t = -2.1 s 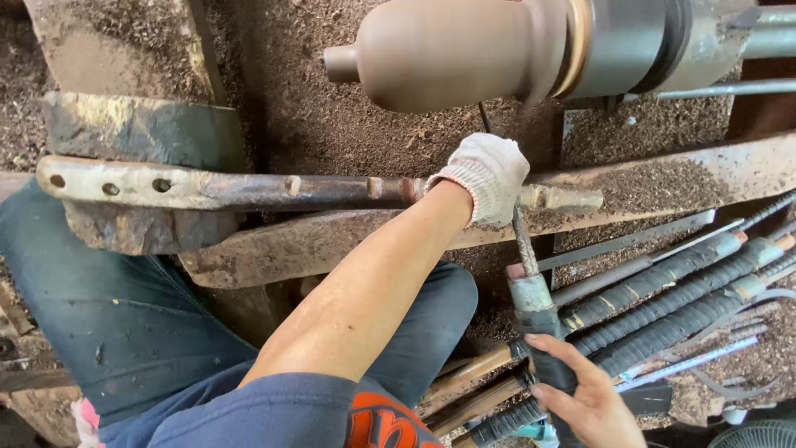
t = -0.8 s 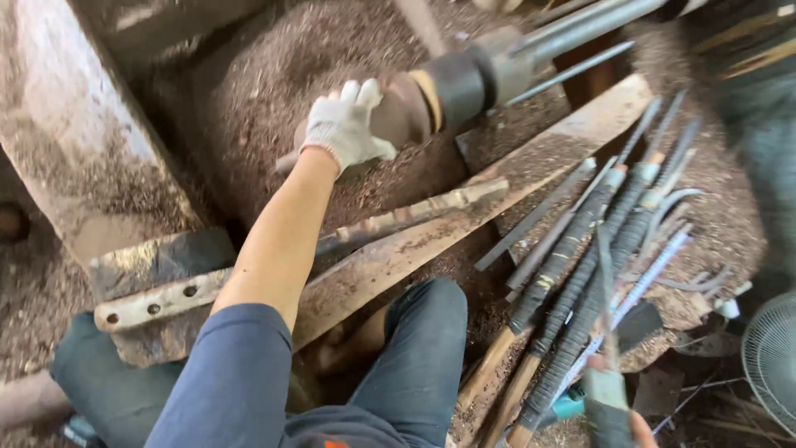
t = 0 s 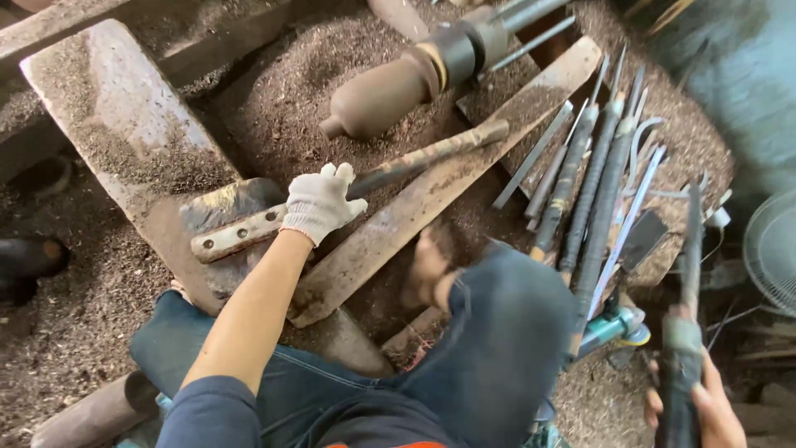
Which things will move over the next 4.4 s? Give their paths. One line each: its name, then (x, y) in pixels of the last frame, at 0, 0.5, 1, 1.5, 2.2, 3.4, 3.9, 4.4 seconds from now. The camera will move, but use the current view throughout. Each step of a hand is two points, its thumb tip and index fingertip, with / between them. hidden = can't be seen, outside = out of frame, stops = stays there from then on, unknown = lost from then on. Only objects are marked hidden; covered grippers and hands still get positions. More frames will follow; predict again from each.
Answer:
turning chisel with black taped handle: (682, 333) (536, 228) (517, 187) (504, 165) (506, 167) (503, 165) (499, 169) (504, 165)
left hand: (366, 206)/(343, 179) (375, 188)/(348, 169) (441, 123)/(461, 94) (452, 123)/(449, 115) (451, 128)/(448, 126) (448, 129)/(446, 126) (450, 126)/(447, 118) (445, 130)/(443, 125)
right hand: (703, 388)/(690, 338) (553, 273)/(553, 227) (543, 224)/(529, 184) (536, 218)/(520, 172) (546, 217)/(523, 174) (542, 214)/(518, 170) (529, 214)/(512, 175) (544, 213)/(519, 172)

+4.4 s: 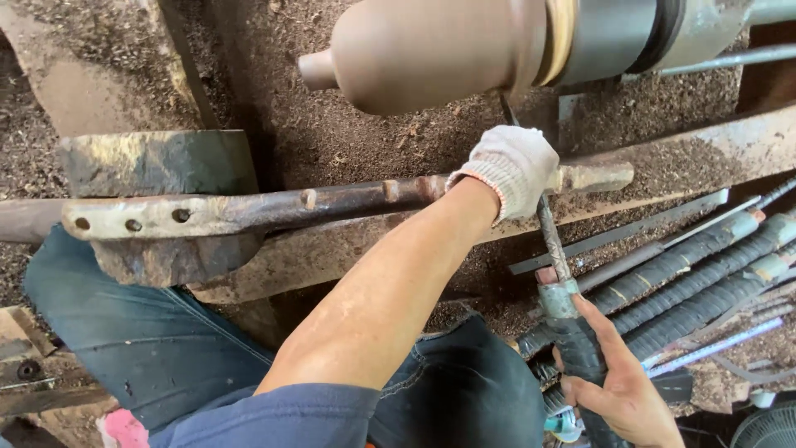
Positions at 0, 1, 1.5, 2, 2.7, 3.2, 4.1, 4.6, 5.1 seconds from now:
turning chisel with black taped handle: (560, 300) (553, 294) (546, 293) (542, 295) (559, 292) (553, 290) (555, 291) (546, 290) (555, 293)
left hand: (516, 199)/(519, 185) (514, 198)/(520, 182) (511, 198)/(518, 181) (513, 199)/(521, 167) (517, 191)/(522, 177) (521, 191)/(524, 175) (513, 191)/(519, 177) (518, 188)/(523, 174) (513, 194)/(517, 178)
right hand: (564, 391)/(575, 303) (558, 382)/(567, 301) (548, 378)/(563, 300) (541, 378)/(557, 301) (568, 380)/(577, 299) (554, 377)/(570, 297) (561, 380)/(570, 299) (544, 375)/(560, 297) (560, 380)/(568, 301)

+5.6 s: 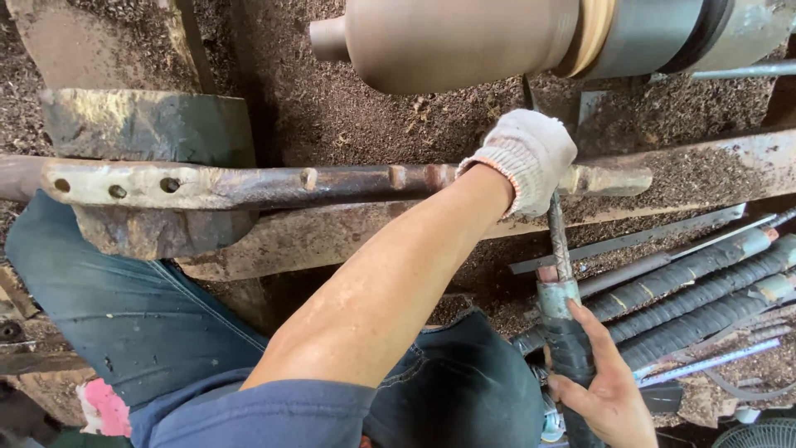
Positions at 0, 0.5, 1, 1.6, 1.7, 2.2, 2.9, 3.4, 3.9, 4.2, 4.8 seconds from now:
turning chisel with black taped handle: (558, 299) (545, 298) (562, 298) (558, 300) (554, 299) (542, 302) (559, 298) (553, 300) (543, 299) (558, 298) (575, 294)
right hand: (551, 386)/(571, 308) (534, 380)/(558, 306) (557, 385)/(569, 306) (551, 384)/(569, 307) (546, 383)/(567, 308) (527, 378)/(555, 309) (553, 386)/(569, 307) (546, 385)/(563, 309) (526, 377)/(551, 306) (550, 383)/(567, 308) (581, 388)/(587, 303)

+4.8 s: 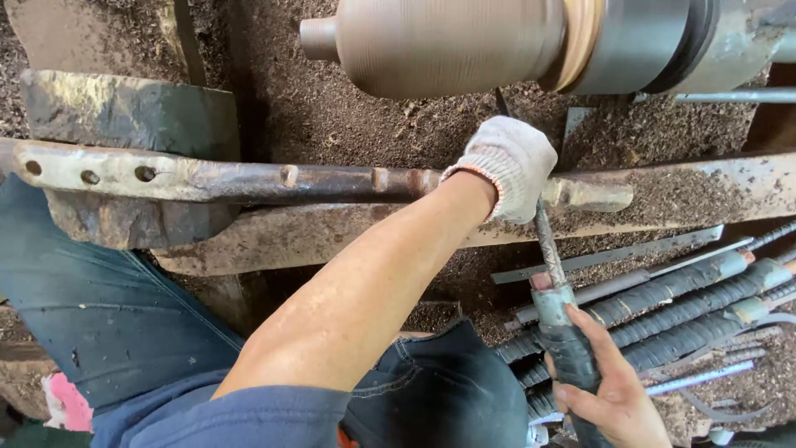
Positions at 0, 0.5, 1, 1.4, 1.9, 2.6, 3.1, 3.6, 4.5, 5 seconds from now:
turning chisel with black taped handle: (555, 305) (542, 307) (535, 309) (523, 312) (548, 308) (550, 302) (536, 304) (528, 306) (523, 303) (518, 303)
right hand: (559, 400)/(567, 315) (540, 398)/(558, 317) (524, 396)/(547, 317) (506, 395)/(533, 322) (539, 396)/(551, 316) (550, 388)/(557, 316) (527, 386)/(544, 316) (517, 388)/(534, 319) (505, 383)/(528, 316) (494, 382)/(521, 315)

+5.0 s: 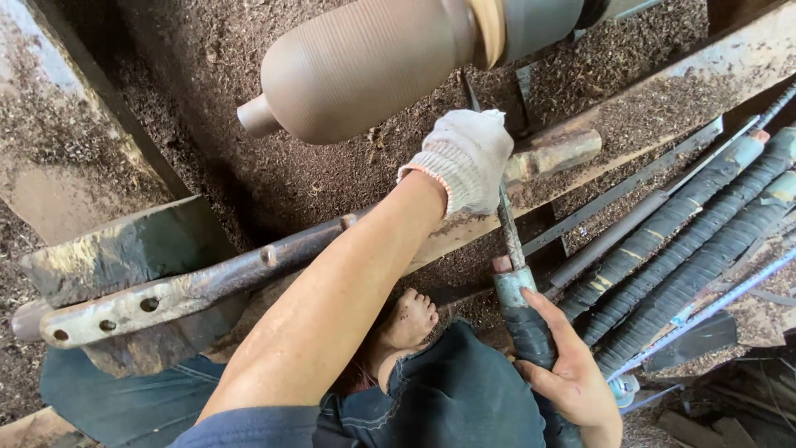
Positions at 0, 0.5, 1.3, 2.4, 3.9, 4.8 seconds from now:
turning chisel with black taped handle: (515, 287) (523, 288) (538, 321) (560, 297) (545, 290) (557, 288)
left hand: (482, 193)/(480, 168) (485, 195)/(478, 173) (493, 192)/(520, 145) (482, 172)/(510, 124) (481, 178)/(480, 151) (484, 185)/(473, 159)
right hand: (521, 370)/(527, 296) (533, 373)/(538, 300) (550, 356)/(546, 311) (590, 376)/(597, 302) (570, 382)/(578, 298) (582, 366)/(589, 288)

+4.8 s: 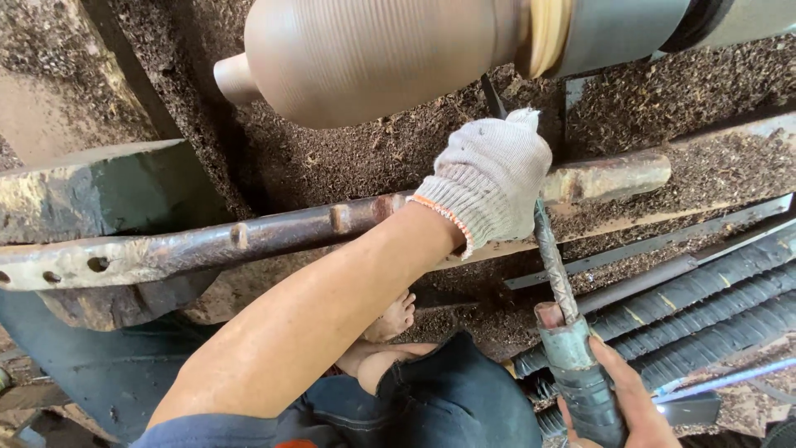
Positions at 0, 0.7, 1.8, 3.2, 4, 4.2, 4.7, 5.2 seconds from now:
turning chisel with black taped handle: (566, 343) (555, 343) (552, 343) (573, 337) (566, 338) (563, 336) (592, 330) (598, 325)
right hand: (569, 420)/(599, 343) (551, 436)/(584, 348) (547, 433)/(578, 349) (590, 424)/(609, 345) (566, 407)/(606, 340) (564, 416)/(600, 339) (619, 375)/(620, 345) (639, 323)/(617, 346)

